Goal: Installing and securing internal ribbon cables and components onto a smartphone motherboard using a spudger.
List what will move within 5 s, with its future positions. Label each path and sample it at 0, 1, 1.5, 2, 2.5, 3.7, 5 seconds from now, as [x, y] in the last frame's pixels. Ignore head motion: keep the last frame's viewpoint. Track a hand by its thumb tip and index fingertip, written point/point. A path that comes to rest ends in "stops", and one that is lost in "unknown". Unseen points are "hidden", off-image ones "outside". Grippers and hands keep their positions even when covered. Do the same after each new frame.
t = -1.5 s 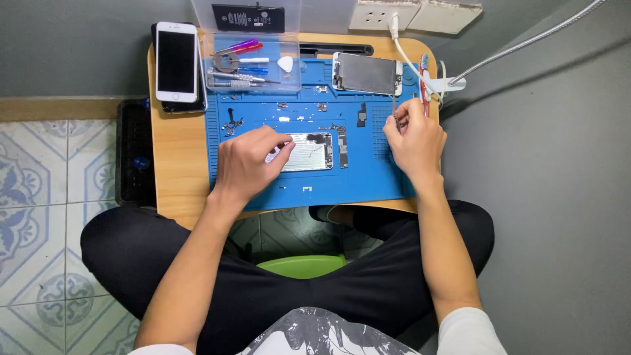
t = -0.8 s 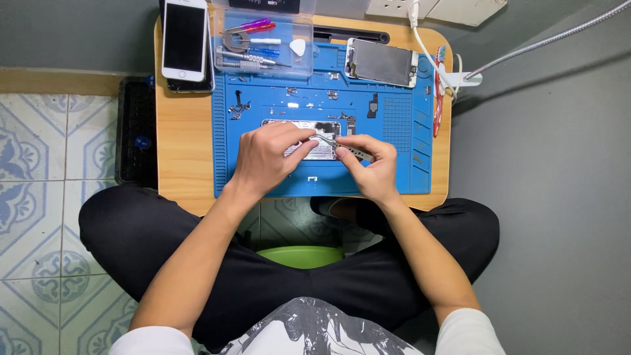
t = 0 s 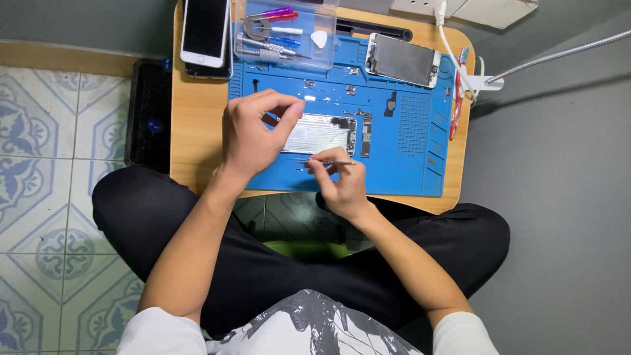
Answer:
metal tweezers: [331, 163] [304, 173] [308, 173] [374, 145] [364, 145] [368, 158] [366, 161]
tiny metal phone component: [299, 170] [299, 170] [322, 150] [346, 130] [342, 129] hidden hidden
left hand: [299, 104]/[305, 108] [305, 115]/[310, 119] [306, 117]/[309, 121] [322, 133]/[326, 125] [330, 132]/[335, 130] [331, 150]/[333, 139] [331, 150]/[335, 136]
right hand: [310, 160]/[312, 160] [288, 169]/[289, 171] [290, 169]/[292, 171] [358, 134]/[355, 139] [350, 137]/[350, 138] [360, 151]/[354, 155] [356, 155]/[352, 158]

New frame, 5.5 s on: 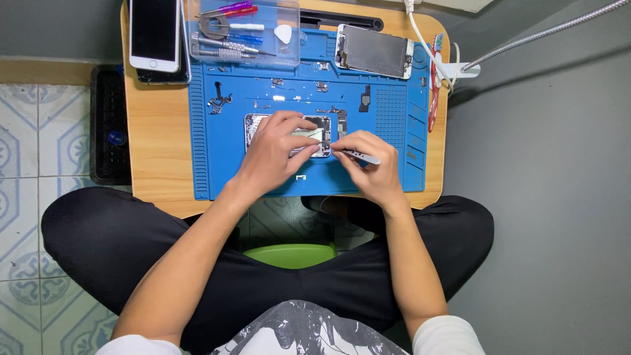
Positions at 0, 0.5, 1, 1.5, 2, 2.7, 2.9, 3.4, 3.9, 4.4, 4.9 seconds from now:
metal tweezers: [356, 154] [359, 153] [364, 150] [369, 140] [368, 143] [382, 139] [382, 137] [384, 133] [380, 140] [358, 154] [352, 155]
tiny metal phone component: hidden hidden hidden [329, 142] [325, 146] [340, 138] [340, 137] [343, 131] [344, 139] hidden hidden
left hand: [314, 148]/[316, 146] [315, 145]/[317, 144] [318, 144]/[321, 140] [318, 143]/[325, 140] [317, 146]/[322, 145] [324, 164]/[328, 145] [334, 163]/[335, 146] [324, 158]/[326, 144] [318, 157]/[317, 139] [318, 157]/[322, 135] [317, 158]/[313, 148]
right hand: [334, 148]/[328, 151] [335, 147]/[330, 148] [338, 145]/[334, 146] [345, 142]/[343, 140] [346, 143]/[343, 142] [361, 136]/[360, 137] [364, 134]/[362, 136] [365, 130]/[363, 133] [360, 137]/[359, 137] [341, 153]/[337, 150] [336, 153]/[332, 152]

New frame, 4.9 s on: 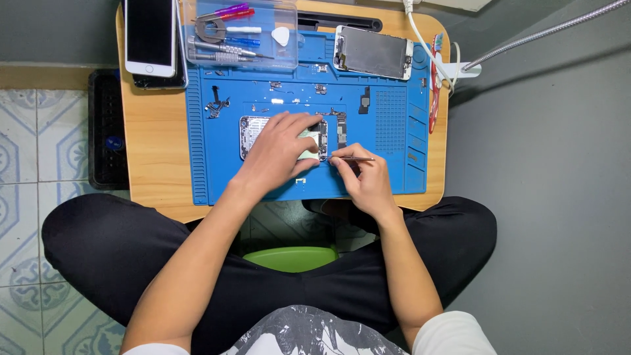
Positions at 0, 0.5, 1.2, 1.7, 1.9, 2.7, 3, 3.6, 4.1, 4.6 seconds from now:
metal tweezers: [352, 159] [349, 161] [348, 161] [348, 161] [349, 161] [349, 159] [346, 165] [343, 164] [343, 171] [341, 170]
right hand: [335, 157]/[332, 156] [335, 160]/[330, 159] [335, 159]/[330, 159] [334, 159]/[331, 159] [334, 159]/[330, 159] [334, 159]/[330, 158] [330, 162]/[325, 162] [328, 161]/[324, 162] stops

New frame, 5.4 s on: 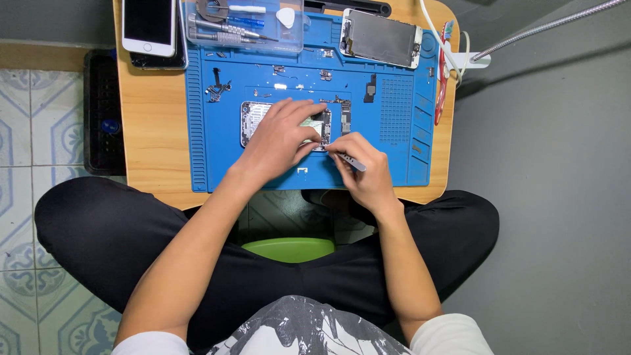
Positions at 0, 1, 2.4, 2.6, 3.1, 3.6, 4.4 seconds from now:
metal tweezers: [347, 159] [360, 157] [361, 154] [361, 155] [372, 147] [376, 145] [355, 160]
left hand: [317, 145]/[317, 143] [320, 132]/[323, 131] [324, 134]/[326, 132] [323, 134]/[326, 133] [326, 141]/[331, 135] [329, 145]/[334, 141] [313, 150]/[314, 144]
right hand: [332, 150]/[324, 151] [341, 143]/[338, 143] [343, 145]/[341, 144] [342, 145]/[340, 144] [350, 142]/[348, 142] [359, 142]/[354, 143] [338, 153]/[336, 152]

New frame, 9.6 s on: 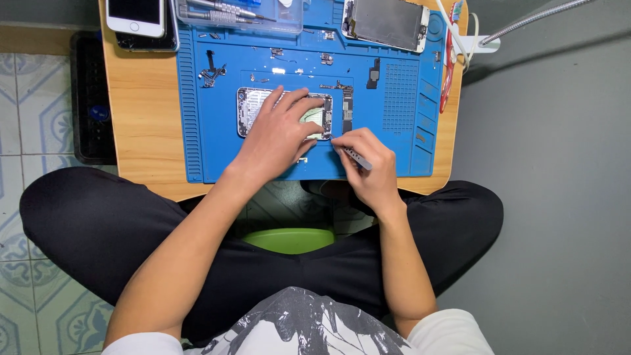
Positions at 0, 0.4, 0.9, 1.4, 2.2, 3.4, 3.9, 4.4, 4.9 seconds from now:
metal tweezers: [354, 156] [354, 155] [357, 154] [360, 145] [358, 143] [353, 143] stops
right hand: [340, 146]/[331, 144] [339, 145]/[330, 143] [342, 145]/[334, 144] [349, 142]/[344, 138] [352, 140]/[347, 136] [350, 143]/[344, 141] stops

